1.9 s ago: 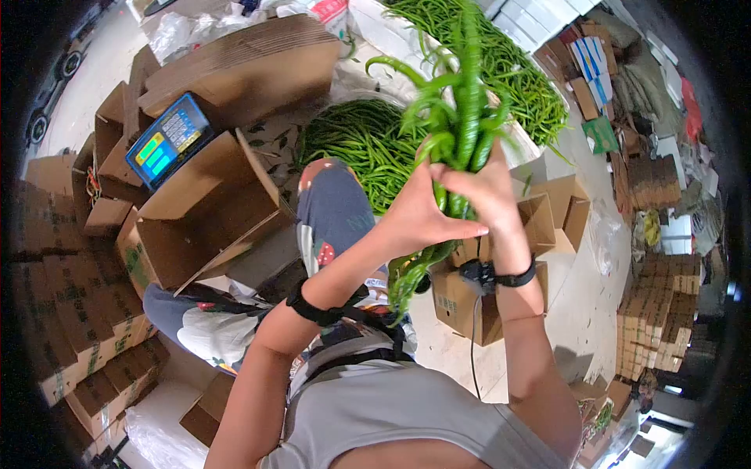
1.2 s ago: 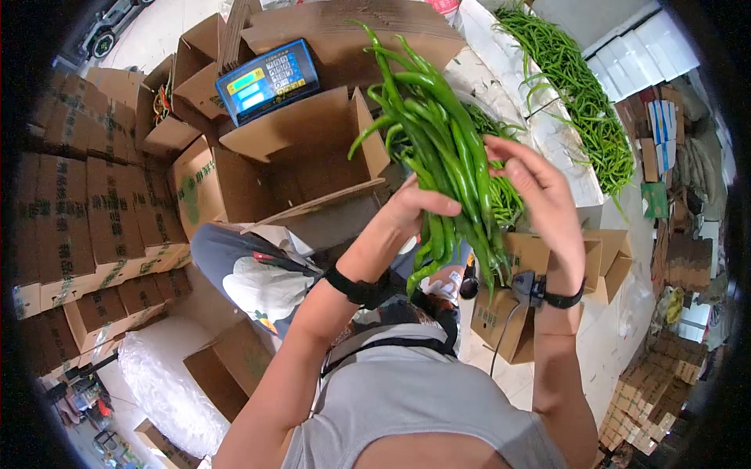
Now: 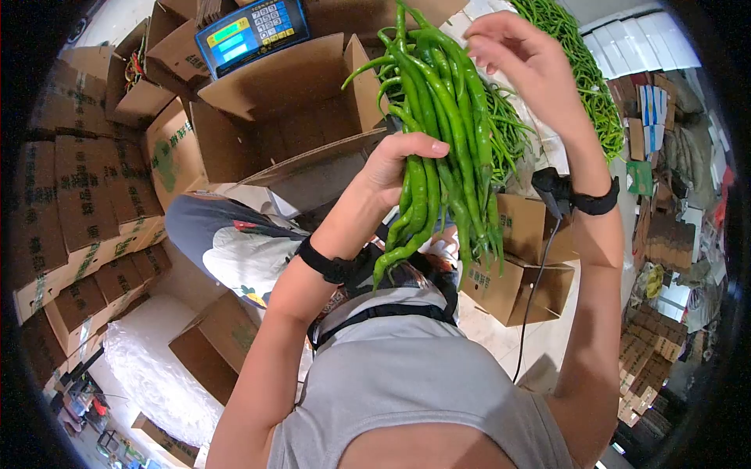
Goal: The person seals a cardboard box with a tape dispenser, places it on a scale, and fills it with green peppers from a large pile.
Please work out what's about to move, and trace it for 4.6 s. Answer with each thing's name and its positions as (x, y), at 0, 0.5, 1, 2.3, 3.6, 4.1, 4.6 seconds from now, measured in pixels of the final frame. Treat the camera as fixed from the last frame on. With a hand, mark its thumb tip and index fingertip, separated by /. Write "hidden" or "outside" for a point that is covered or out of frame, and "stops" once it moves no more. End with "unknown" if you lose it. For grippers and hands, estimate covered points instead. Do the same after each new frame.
bunch of green peppers: (437, 135) (473, 114) (496, 136) (338, 174) (290, 106) (302, 132) (286, 135)
left hand: (441, 148)/(472, 120) (479, 146)/(489, 115) (479, 162)/(487, 115) (347, 130)/(376, 122) (284, 99)/(307, 100) (261, 110)/(277, 113) (134, 138)/(151, 124)
right hand: (478, 42)/(470, 34) (510, 123)/(516, 76) (520, 157)/(499, 127) (389, 196)/(432, 119) (302, 109)/(299, 115) (307, 126)/(305, 115) (350, 138)/(354, 133)

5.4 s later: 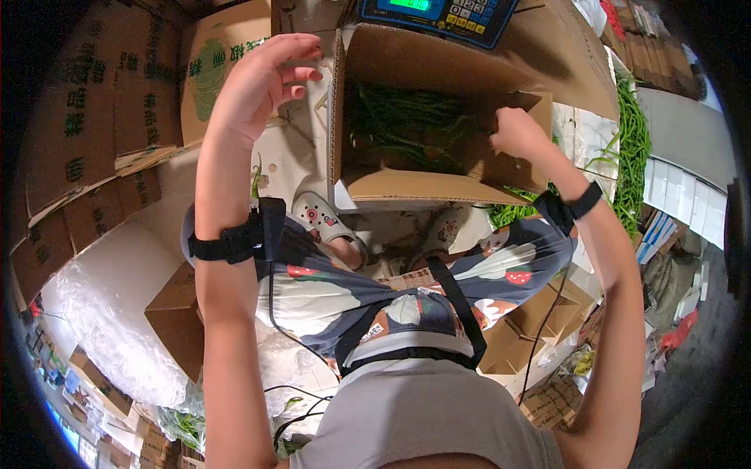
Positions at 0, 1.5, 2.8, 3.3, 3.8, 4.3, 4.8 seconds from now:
single long green pepper: hidden (390, 125) (437, 107) (412, 122) hidden hidden hidden
left hand: (297, 36)/(315, 37) (307, 42)/(320, 42) (294, 39)/(310, 35) (293, 35)/(309, 32) (307, 32)/(322, 30) (348, 64)/(340, 50) (350, 69)/(345, 56)
right hand: (498, 138)/(505, 130) (408, 127)/(412, 119) (415, 93)/(420, 91) (429, 120)/(427, 112) (418, 126)/(425, 117) (426, 138)/(404, 134) (406, 145)/(397, 136)

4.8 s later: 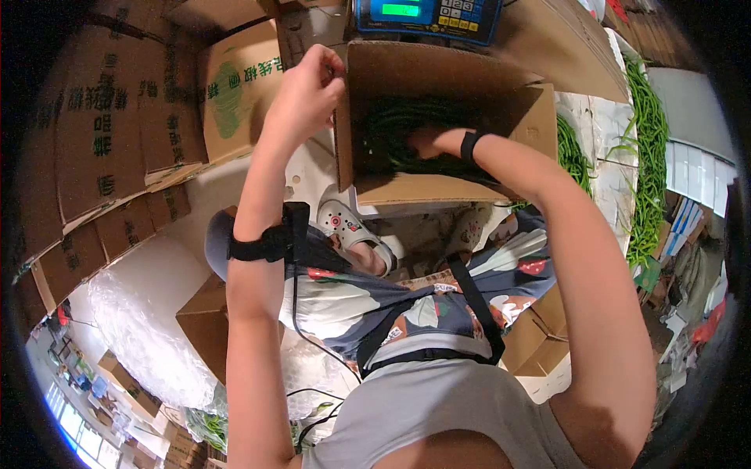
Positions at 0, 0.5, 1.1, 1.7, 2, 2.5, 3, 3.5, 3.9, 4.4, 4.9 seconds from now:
bunch of green peppers: (411, 135) (430, 135) stops
bunch of green peppers: hidden hidden (559, 197) (559, 197) (560, 194) (594, 198) (621, 205) (646, 211) (659, 211) (655, 212) (636, 230)
left hand: (345, 83)/(339, 72) (338, 65)/(330, 51) (357, 67)/(346, 58) (358, 63)/(351, 57) (348, 63)/(340, 56) (331, 65)/(318, 60) (425, 56)/(408, 33) (636, 216)/(635, 178) (660, 228)/(661, 201) (669, 206)/(668, 191) (658, 215)/(663, 189)
right hand: (420, 149)/(411, 141) (647, 221)/(646, 208) (542, 203)/(566, 187) (542, 201)/(564, 185) (549, 199)/(566, 188) (586, 200)/(596, 197) (627, 198)/(630, 198) (665, 208)/(664, 203) (687, 196)/(683, 192) (715, 212)/(704, 211) (675, 295)/(669, 279)

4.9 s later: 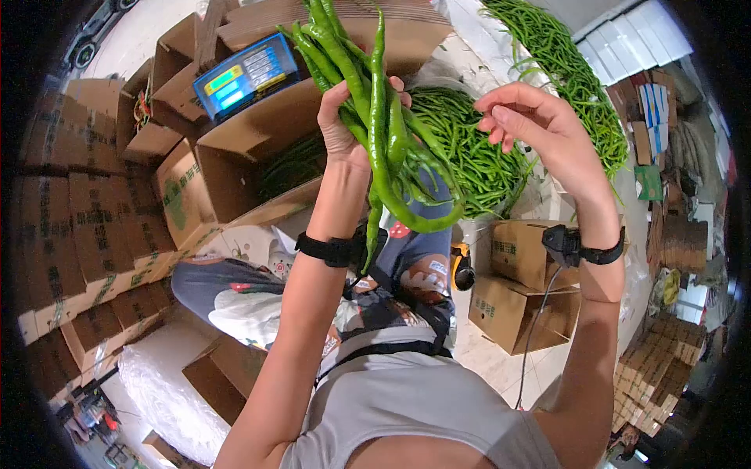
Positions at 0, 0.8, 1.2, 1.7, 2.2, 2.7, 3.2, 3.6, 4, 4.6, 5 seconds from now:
bunch of green peppers: (366, 111) (241, 181) (251, 189) (265, 169) (192, 230) (152, 320) (174, 219) (119, 229) (139, 215) (142, 212) (145, 211)
small bunch of green peppers: hidden hidden hidden (281, 157) (211, 251) (190, 345) (206, 147) (266, 142) (295, 175) (269, 179) (269, 179)
left hand: (340, 82)/(375, 56) (243, 177)/(252, 156) (248, 183)/(252, 160) (285, 217)/(270, 162) (207, 243)/(197, 207) (149, 316)/(138, 329) (163, 199)/(171, 189) (92, 220)/(101, 190) (115, 204)/(124, 180) (118, 202)/(127, 178) (121, 199)/(131, 174)
right hand: (499, 113)/(480, 109) (297, 200)/(301, 186) (287, 202)/(292, 185) (290, 217)/(292, 177) (256, 260)/(233, 234) (204, 316)/(178, 324) (251, 165)/(252, 158) (332, 121)/(316, 118) (327, 172)/(326, 159) (309, 146)/(305, 137) (279, 163)/(284, 156)

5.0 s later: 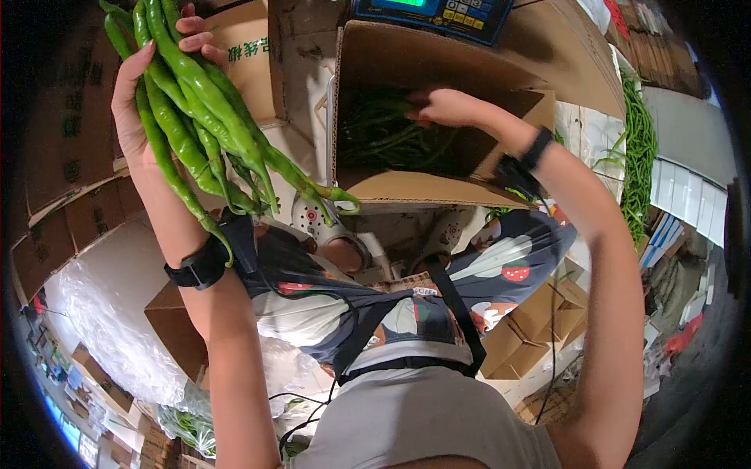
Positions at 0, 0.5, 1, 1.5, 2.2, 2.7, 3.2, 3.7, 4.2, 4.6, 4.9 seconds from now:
bunch of green peppers: (197, 106) (234, 98) (269, 91) (294, 86) (295, 85) (342, 43) (526, 134) (492, 155) (403, 137) stops
small bunch of green peppers: (397, 135) (397, 135) (403, 135) (414, 140) (408, 150) (408, 150) (408, 150) (408, 150) hidden hidden hidden
left hand: (144, 55)/(197, 5) (202, 27)/outside (251, 24)/(289, 2) (268, 12)/(312, 6) (270, 15)/(312, 10) outside (233, 26)/(249, 15) (235, 36)/(246, 26) (249, 34)/(262, 21) (255, 32)/(267, 22) (277, 32)/(286, 25)
right hand: (412, 116)/(415, 107) (425, 104)/(418, 88) (440, 143)/(435, 127) (429, 122)/(422, 111) (441, 117)/(440, 114) (362, 85)/(366, 20) (566, 175)/(542, 111) (549, 194)/(531, 142) (428, 169)/(410, 131) (450, 148)/(451, 117) (445, 157)/(437, 133)

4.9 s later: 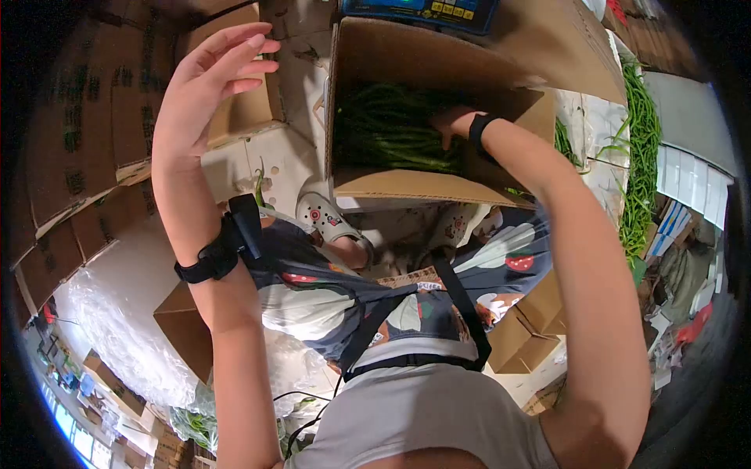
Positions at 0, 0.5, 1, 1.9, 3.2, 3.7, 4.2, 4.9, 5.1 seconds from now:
left hand: (257, 40)/(268, 31) (336, 69)/(320, 68) (352, 157)/(324, 122) (430, 162)/(429, 155) unknown
right hand: (444, 150)/(436, 127) (657, 196)/(644, 192) (542, 223)/(543, 218) (546, 258)/(544, 254) (674, 220)/(679, 216) (615, 236)/(614, 229) (579, 182)/(589, 178) (567, 159)/(568, 152) (569, 161)/(570, 158)

